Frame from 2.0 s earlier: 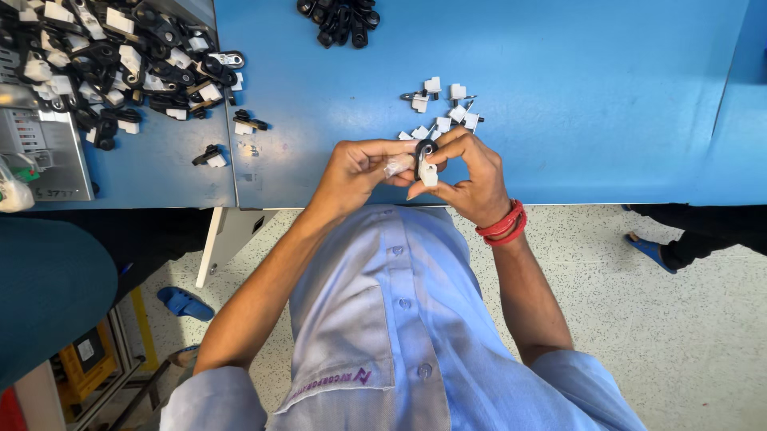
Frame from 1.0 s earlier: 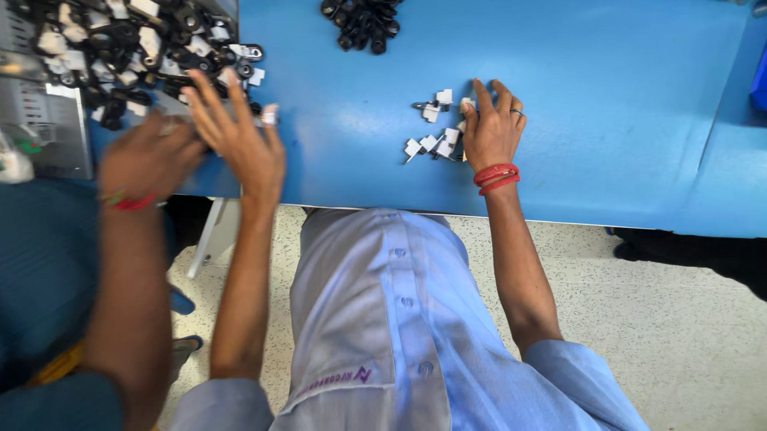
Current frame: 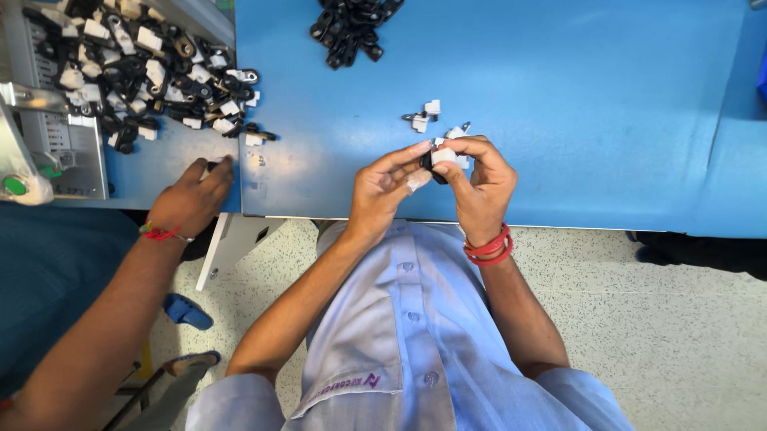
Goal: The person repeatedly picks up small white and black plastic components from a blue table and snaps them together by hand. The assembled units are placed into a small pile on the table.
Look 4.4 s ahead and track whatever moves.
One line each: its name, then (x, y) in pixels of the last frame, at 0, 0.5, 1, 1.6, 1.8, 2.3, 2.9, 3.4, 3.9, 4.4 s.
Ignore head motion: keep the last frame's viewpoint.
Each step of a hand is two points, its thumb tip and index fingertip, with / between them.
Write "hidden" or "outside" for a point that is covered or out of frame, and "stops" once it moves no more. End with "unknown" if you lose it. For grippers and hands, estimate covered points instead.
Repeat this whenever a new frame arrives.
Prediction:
black oval plastic link: (434, 166) (438, 209) (437, 187) (451, 177) (435, 177) (430, 197) (429, 183) (434, 167) (283, 131) hidden
white plastic block with pin: (443, 157) (435, 194) (448, 185) (467, 184) (458, 184) (442, 212) (431, 203) (433, 185) (287, 123) hidden
left hand: (421, 180)/(422, 144) (420, 205)/(417, 190) (422, 191)/(428, 177) (430, 188)/(435, 182) (417, 176)/(425, 170) (426, 188)/(424, 183) (413, 182)/(423, 171) (413, 179)/(422, 151) (291, 142)/(287, 122) (356, 51)/(342, 25)
right hand: (438, 160)/(449, 144) (440, 200)/(439, 183) (443, 198)/(460, 172) (444, 188)/(480, 162) (442, 184)/(459, 175) (422, 237)/(441, 201) (426, 210)/(443, 193) (417, 202)/(442, 170) (438, 134)/(441, 106) (424, 123)/(431, 112)

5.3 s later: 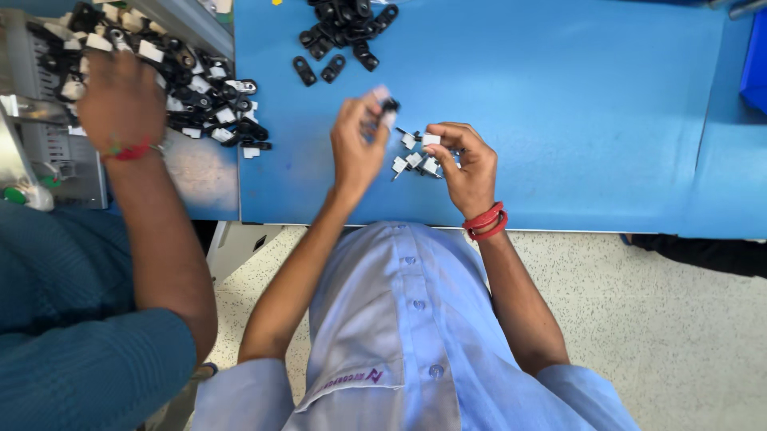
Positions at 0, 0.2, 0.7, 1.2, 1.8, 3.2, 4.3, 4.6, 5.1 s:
black oval plastic link: (389, 108) (403, 146) (380, 213) (394, 192) (405, 187) (406, 193) hidden hidden (277, 149)
white plastic block with pin: (431, 140) (418, 143) (403, 206) (405, 188) (419, 195) (412, 212) hidden hidden (269, 144)
black oval plastic link: (304, 71) (304, 71) (304, 71) (304, 71) (304, 71) (304, 71) (304, 71) (306, 90) (358, 163)
white plastic block with pin: hidden hidden (392, 153) (392, 153) (392, 153) (392, 153) (413, 153) (444, 158) (397, 178)
left hand: (388, 118)/(380, 90) (407, 167)/(402, 135) (393, 189)/(403, 198) (400, 197)/(393, 173) (404, 193)/(413, 189) (399, 203)/(410, 184) (315, 108)/(299, 86) (324, 101)/(322, 67) (388, 185)/(381, 154)
right hand: (427, 147)/(433, 130) (419, 147)/(427, 131) (419, 196)/(407, 189) (417, 199)/(417, 160) (417, 199)/(448, 178) (406, 233)/(430, 202) (413, 159)/(420, 144) (448, 155)/(445, 147) (411, 184)/(419, 160)

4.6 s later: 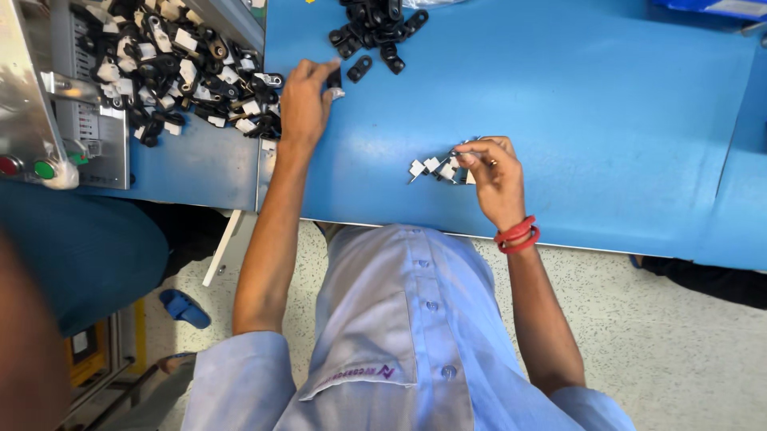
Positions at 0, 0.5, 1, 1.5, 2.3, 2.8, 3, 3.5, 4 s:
black oval plastic link: (334, 78) (395, 148) (418, 190) (428, 199) (458, 185) (471, 175) (434, 166) (424, 198) (442, 203)
white plastic block with pin: (465, 156) (424, 171) (432, 190) (439, 199) (456, 194) (474, 185) (446, 178) (425, 213) (441, 222)
left hand: (339, 95)/(340, 60) (403, 181)/(398, 150) (409, 201)/(402, 183) (399, 195)/(419, 194) (419, 199)/(432, 187) (421, 198)/(431, 187) (404, 165)/(410, 168) (409, 183)/(412, 184) (420, 199)/(431, 185)
right hand: (462, 155)/(460, 148) (427, 181)/(437, 157) (429, 199)/(434, 179) (438, 203)/(433, 194) (435, 216)/(460, 185) (438, 198)/(474, 167) (425, 185)/(444, 171) (407, 230)/(425, 198) (418, 238)/(441, 209)

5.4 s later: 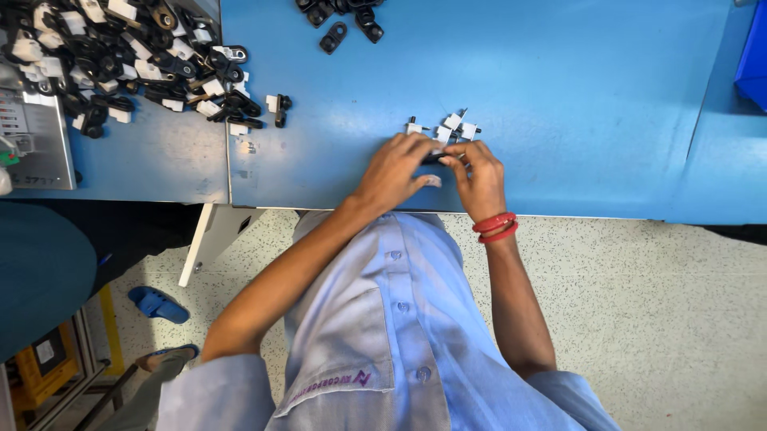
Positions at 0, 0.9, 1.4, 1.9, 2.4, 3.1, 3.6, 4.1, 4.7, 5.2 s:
black oval plastic link: (435, 157) (282, 105) stops
black oval plastic link: (333, 37) (355, 82) (432, 136) (412, 200) (421, 172) (409, 182) (433, 168) (403, 190) (408, 175) (420, 162)
white plastic block with pin: hidden (418, 140) (435, 134) (421, 188) (429, 174) (424, 178) (452, 175) (409, 201) (414, 197) (423, 184)
left hand: (436, 182)/(439, 145) (363, 86)/(365, 69) (404, 163)/(402, 125) (395, 183)/(394, 180) (399, 176)/(408, 153) (397, 172)/(403, 168) (402, 165)/(414, 166) (388, 166)/(391, 174) (397, 174)/(403, 167) (398, 184)/(404, 153)
right hand: (442, 157)/(448, 147) (409, 146)/(409, 129) (424, 144)/(429, 124) (422, 186)/(422, 168) (418, 186)/(430, 155) (411, 192)/(439, 172) (425, 175)/(455, 161) (397, 219)/(406, 186) (401, 219)/(422, 180) (403, 207)/(433, 166)

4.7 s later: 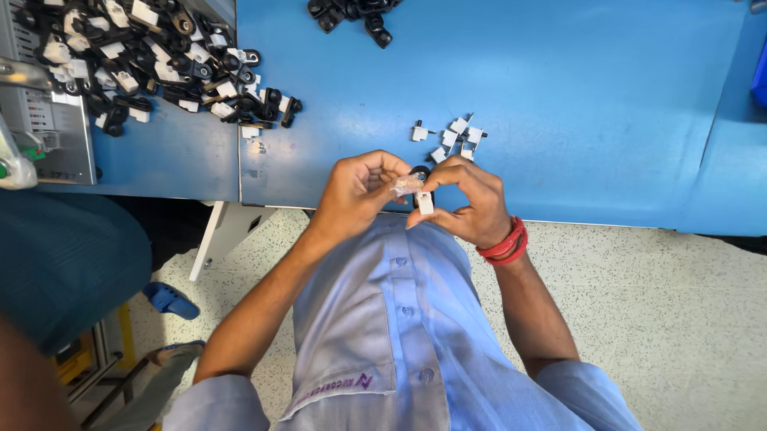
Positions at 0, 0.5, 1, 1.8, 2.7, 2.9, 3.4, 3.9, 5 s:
black oval plastic link: (419, 181) (428, 170) (241, 103) hidden hidden hidden hidden hidden hidden
black oval plastic link: hidden hidden hidden (342, 86) (416, 184) (409, 194) (428, 178) (433, 176) (418, 161)
white plastic block with pin: (419, 133) (419, 133) (419, 133) (504, 138) (464, 167) (458, 185) (457, 180) (449, 187) (436, 175)
black oval plastic link: hidden hidden hidden (358, 79) (369, 107) stops
left hand: (405, 179)/(412, 172) (406, 189)/(413, 158) (264, 113)/(245, 84) (348, 101)/(340, 65) (399, 169)/(416, 165) (400, 173)/(412, 183) (414, 184)/(416, 157) (414, 183)/(421, 176) (404, 129)/(389, 148)
right hand: (409, 223)/(430, 185) (411, 212)/(442, 171) (446, 137)/(458, 111) (446, 150)/(449, 133) (436, 173)/(426, 152) (438, 187)/(426, 176) (433, 192)/(441, 155) (426, 198)/(451, 175) (413, 194)/(441, 160)

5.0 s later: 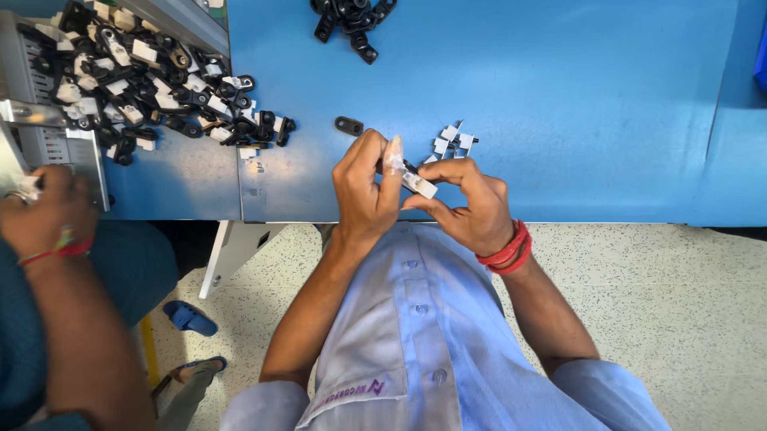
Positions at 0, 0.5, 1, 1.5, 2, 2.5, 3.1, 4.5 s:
black oval plastic link: (410, 172) (410, 205) (414, 194) (403, 177) (330, 180) (253, 183) stops
white plastic block with pin: (421, 186) (422, 225) (420, 214) (419, 186) (336, 184) (244, 182) stops
black oval plastic link: (349, 126) (349, 126) (349, 126) (349, 126) (349, 126) (381, 150) (425, 180) (458, 184)
white plastic block with pin: hidden (437, 162) (437, 162) (437, 162) (437, 162) (421, 179) (438, 186) (468, 194)
left hand: (394, 143)/(381, 162) (392, 194)/(401, 195) (403, 221)/(408, 191) (396, 192)/(403, 168) (286, 130)/(258, 98) (388, 165)/(384, 131) (409, 187)/(424, 186) (426, 205)/(433, 194)
right hand: (407, 205)/(432, 170) (405, 252)/(425, 210) (408, 245)/(429, 198) (404, 205)/(414, 171) (460, 179)/(466, 163) (418, 188)/(425, 168) (443, 182)/(435, 173) (443, 211)/(486, 189)

